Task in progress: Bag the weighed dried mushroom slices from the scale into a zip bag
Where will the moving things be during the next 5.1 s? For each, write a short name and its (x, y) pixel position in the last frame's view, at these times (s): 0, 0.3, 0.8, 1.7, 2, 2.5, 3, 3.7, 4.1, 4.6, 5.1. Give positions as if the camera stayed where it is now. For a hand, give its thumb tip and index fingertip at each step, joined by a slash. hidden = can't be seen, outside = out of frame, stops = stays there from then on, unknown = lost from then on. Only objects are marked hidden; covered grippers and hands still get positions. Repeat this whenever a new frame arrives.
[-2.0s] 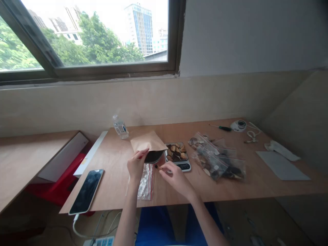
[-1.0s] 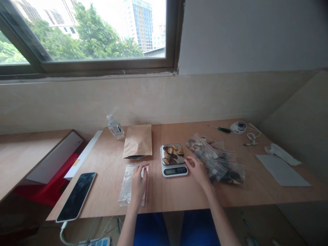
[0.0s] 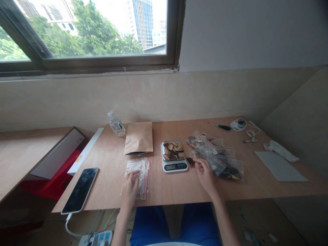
clear zip bag with red seal: hidden hidden hidden hidden hidden (138, 174) (146, 166) (153, 168) (161, 156) (157, 154) (164, 158)
dark dried mushroom slice: (190, 161) (190, 160) hidden hidden hidden hidden (192, 169) stops
left hand: (137, 176)/(140, 173) (145, 176)/(142, 170) (144, 176)/(144, 175) (145, 176)/(144, 174) (145, 176)/(144, 175) (145, 177)/(145, 177) (152, 183)/(152, 178) (156, 178)/(158, 178) (148, 164)/(148, 166) (152, 159)/(152, 163) (158, 161)/(159, 164)
right hand: (196, 164)/(193, 160) (193, 168)/(189, 163) (192, 170)/(188, 165) (186, 161)/(183, 156) (185, 162)/(182, 156) (183, 163)/(179, 159) (154, 173)/(149, 172) (159, 175)/(156, 178) (177, 160)/(174, 163) (176, 156)/(177, 154) (181, 150)/(181, 150)

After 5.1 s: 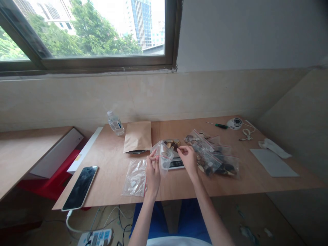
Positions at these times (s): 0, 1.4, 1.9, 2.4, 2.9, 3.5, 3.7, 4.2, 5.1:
clear zip bag with red seal: (162, 155) (153, 161) (156, 160) (156, 160) (157, 161) (158, 161) (159, 161) (160, 162) (157, 164)
pile of dried mushroom slices: (173, 146) (171, 145) (164, 149) (156, 162) (157, 163) (158, 163) (159, 163) (160, 164) (156, 165)
left hand: (157, 158)/(157, 161) (148, 160)/(149, 164) (151, 159)/(152, 162) (149, 160)/(150, 161) (149, 161)/(149, 163) (151, 160)/(152, 162) (152, 160)/(153, 162) (153, 161)/(153, 162) (148, 162)/(149, 165)
right hand: (179, 148)/(179, 148) (167, 151)/(163, 148) (166, 142)/(164, 140) (171, 148)/(173, 139) (175, 147)/(172, 146) (173, 141)/(170, 141) (166, 145)/(164, 145) (159, 148)/(157, 145) (166, 143)/(162, 142)

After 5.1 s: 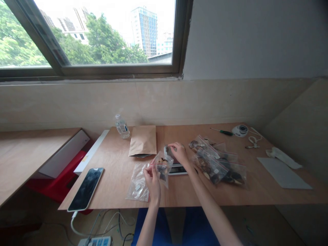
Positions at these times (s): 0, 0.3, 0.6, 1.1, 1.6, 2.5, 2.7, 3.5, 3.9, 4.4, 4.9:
clear zip bag with red seal: (162, 167) (161, 168) (161, 169) (161, 168) (164, 167) (168, 164) (167, 166) (171, 172) (172, 173) (173, 174) (175, 174)
pile of dried mushroom slices: (162, 169) (161, 169) (161, 169) (162, 169) (165, 169) (168, 164) (168, 168) (169, 177) (170, 177) (170, 177) (173, 177)
left hand: (154, 165)/(154, 168) (153, 166)/(153, 168) (151, 166)/(152, 169) (152, 165)/(153, 169) (155, 165)/(155, 169) (161, 168)/(163, 168) (157, 167)/(157, 162) (153, 166)/(155, 166) (155, 168)/(154, 168) (156, 168)/(157, 169) (162, 170)/(163, 170)
right hand: (171, 147)/(168, 146) (169, 150)/(166, 146) (168, 150)/(167, 151) (177, 146)/(173, 145) (183, 150)/(182, 150) (168, 166)/(176, 152) (175, 163)/(170, 159) (188, 164)/(186, 163) (190, 166)/(189, 165) (193, 167)/(190, 167) (190, 165)/(188, 164)

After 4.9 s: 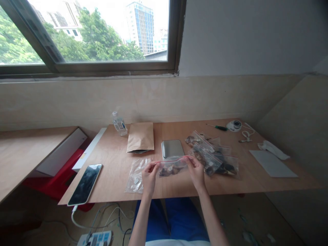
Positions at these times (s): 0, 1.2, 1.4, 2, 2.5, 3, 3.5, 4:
clear zip bag with red seal: (172, 167) (167, 167) (165, 168) (169, 167) (170, 167) (188, 164) (210, 158) (213, 153)
pile of dried mushroom slices: (170, 170) (166, 170) (165, 169) (169, 169) (169, 170) (186, 168) (209, 162) (209, 158)
left hand: (159, 163)/(160, 164) (162, 163)/(163, 163) (159, 162)/(159, 163) (163, 164)/(163, 164) (159, 161)/(161, 163) (155, 159)/(160, 159) (145, 161)/(149, 162) (135, 156)/(133, 150)
right hand: (186, 158)/(184, 157) (170, 160)/(167, 167) (166, 162)/(166, 166) (172, 162)/(170, 165) (180, 162)/(176, 166) (201, 157)/(197, 160) (206, 162)/(209, 153) (194, 164)/(193, 158)

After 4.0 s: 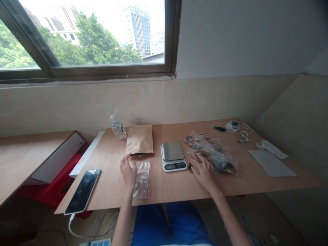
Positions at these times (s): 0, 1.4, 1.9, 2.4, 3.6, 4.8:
brown kraft paper pouch: (139, 141) (146, 146) (149, 151) (149, 150) (147, 142) (147, 143)
dark dried mushroom slice: (190, 166) (173, 147) (173, 147) (173, 147) hidden hidden
left hand: (134, 160)/(132, 153) (142, 158)/(142, 154) (146, 167)/(147, 163) (146, 162)/(147, 158) (144, 150)/(144, 147) (143, 152)/(144, 149)
right hand: (194, 166)/(192, 159) (143, 158)/(144, 162) unknown

